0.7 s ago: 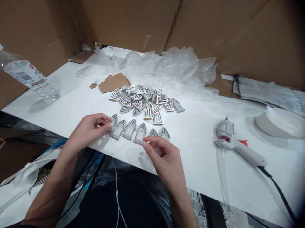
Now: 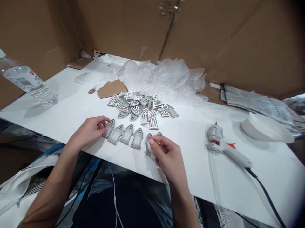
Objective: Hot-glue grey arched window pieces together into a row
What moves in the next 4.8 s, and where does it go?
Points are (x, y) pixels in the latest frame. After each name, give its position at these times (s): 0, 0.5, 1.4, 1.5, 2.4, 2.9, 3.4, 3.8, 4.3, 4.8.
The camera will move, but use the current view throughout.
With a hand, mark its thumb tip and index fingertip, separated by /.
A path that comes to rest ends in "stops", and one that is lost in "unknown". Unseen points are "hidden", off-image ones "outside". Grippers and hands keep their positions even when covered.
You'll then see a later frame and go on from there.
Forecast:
grey arched window piece: (172, 111) (172, 111) (173, 112) (174, 113) (176, 125) (177, 133) stops
grey arched window piece with patterned face: (153, 122) (153, 122) (153, 122) (153, 122) (156, 119) (163, 123) stops
left hand: (108, 128)/(111, 123) (109, 127)/(110, 125) (129, 112)/(133, 116) (127, 111)/(131, 116) (131, 111)/(127, 117) (127, 114)/(126, 117) stops
right hand: (149, 138)/(147, 140) (151, 139)/(148, 141) (172, 116)/(176, 116) (172, 118)/(176, 120) (158, 123)/(162, 123) (167, 119)/(168, 122) (177, 120)/(177, 121) (180, 125)/(181, 126) (178, 125)/(180, 127) (177, 126)/(179, 127)

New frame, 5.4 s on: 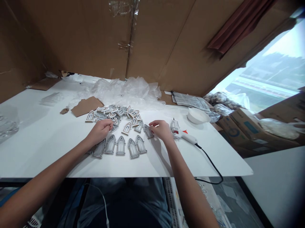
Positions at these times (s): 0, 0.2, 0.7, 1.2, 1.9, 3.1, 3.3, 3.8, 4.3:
white hot glue gun with red trigger: (181, 134) (181, 134) (181, 134) (181, 134) (181, 134) (182, 134) (182, 134) (185, 131) (192, 117)
left hand: (108, 127)/(108, 130) (108, 128)/(108, 130) (108, 128)/(108, 130) (108, 127)/(107, 130) (108, 128)/(108, 131) (107, 127)/(108, 131) (113, 130)/(115, 134) (145, 145)/(149, 142) (145, 132)/(139, 137)
right hand: (148, 124)/(150, 125) (144, 120)/(146, 122) (145, 123)/(144, 122) (141, 128)/(140, 127) (142, 128)/(137, 127) (190, 142)/(186, 133) (189, 142)/(186, 134) (190, 136)/(188, 127) (187, 124)/(182, 127)

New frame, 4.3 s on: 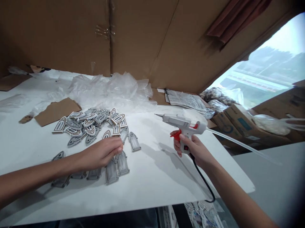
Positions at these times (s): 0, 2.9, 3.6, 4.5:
white hot glue gun with red trigger: (184, 125) (168, 141) (155, 147) (154, 146)
brown cardboard scrap: (57, 111) (109, 124) (110, 130) (109, 130)
left hand: (123, 148)/(115, 155) (104, 120)/(108, 117) (106, 125)/(109, 122) (105, 126)/(105, 120)
right hand: (178, 133)/(172, 136) (153, 140)/(159, 147) (153, 141)/(147, 139) (153, 142)/(146, 141)

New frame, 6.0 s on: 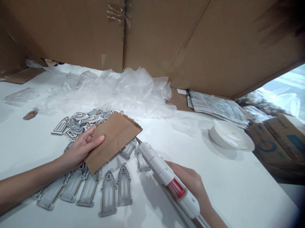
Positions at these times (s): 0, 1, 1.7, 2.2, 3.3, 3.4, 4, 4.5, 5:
white hot glue gun with red trigger: (163, 173) (170, 161) (170, 149) (172, 159) (160, 179) (162, 176) (163, 177) (179, 162) (180, 158)
right hand: (167, 173)/(155, 166) (158, 164)/(157, 169) (165, 155)/(157, 164) (161, 162)/(156, 170) (165, 174)/(156, 165) (170, 170)/(159, 162) (168, 171)/(156, 165) (163, 166)/(159, 170) (165, 165)/(157, 171)

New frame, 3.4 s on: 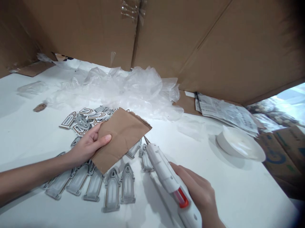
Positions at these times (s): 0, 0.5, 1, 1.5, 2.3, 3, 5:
white hot glue gun with red trigger: (168, 179) (168, 180) (186, 166) (188, 163) (179, 163) (176, 168) (180, 173)
left hand: (111, 134)/(113, 121) (111, 134)/(114, 122) (110, 133)/(113, 120) (110, 133)/(113, 120) (110, 133)/(114, 121) (111, 133)/(115, 122) (111, 132)/(116, 131)
right hand: (176, 174)/(164, 164) (174, 175)/(161, 167) (170, 169)/(165, 173) (173, 169)/(163, 174) (166, 169)/(157, 175) (162, 174)/(158, 175) (162, 172)/(165, 184)

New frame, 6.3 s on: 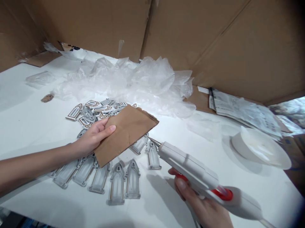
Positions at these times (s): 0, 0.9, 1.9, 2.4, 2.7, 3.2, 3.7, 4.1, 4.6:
white hot glue gun with red trigger: (198, 174) (191, 156) (206, 154) (206, 155) (210, 155) (203, 154) (195, 173) (194, 177) (200, 180)
brown cardboard scrap: (125, 133) (125, 133) (93, 87) (62, 95) (69, 95) (64, 100) stops
left hand: (118, 126)/(121, 126) (117, 126)/(121, 123) (80, 77)/(86, 79) (48, 91)/(46, 87) (60, 101)/(69, 102) (138, 184)/(148, 182) (144, 188)/(157, 169) (143, 191)/(153, 175) (145, 189)/(153, 175)
right hand: (175, 174)/(171, 177) (188, 167)/(175, 179) (195, 161)/(182, 168) (190, 164)/(178, 161) (191, 157)/(184, 160) (194, 159)/(188, 159) (187, 173)/(192, 181) (187, 175)/(190, 183) (186, 175)/(194, 186)

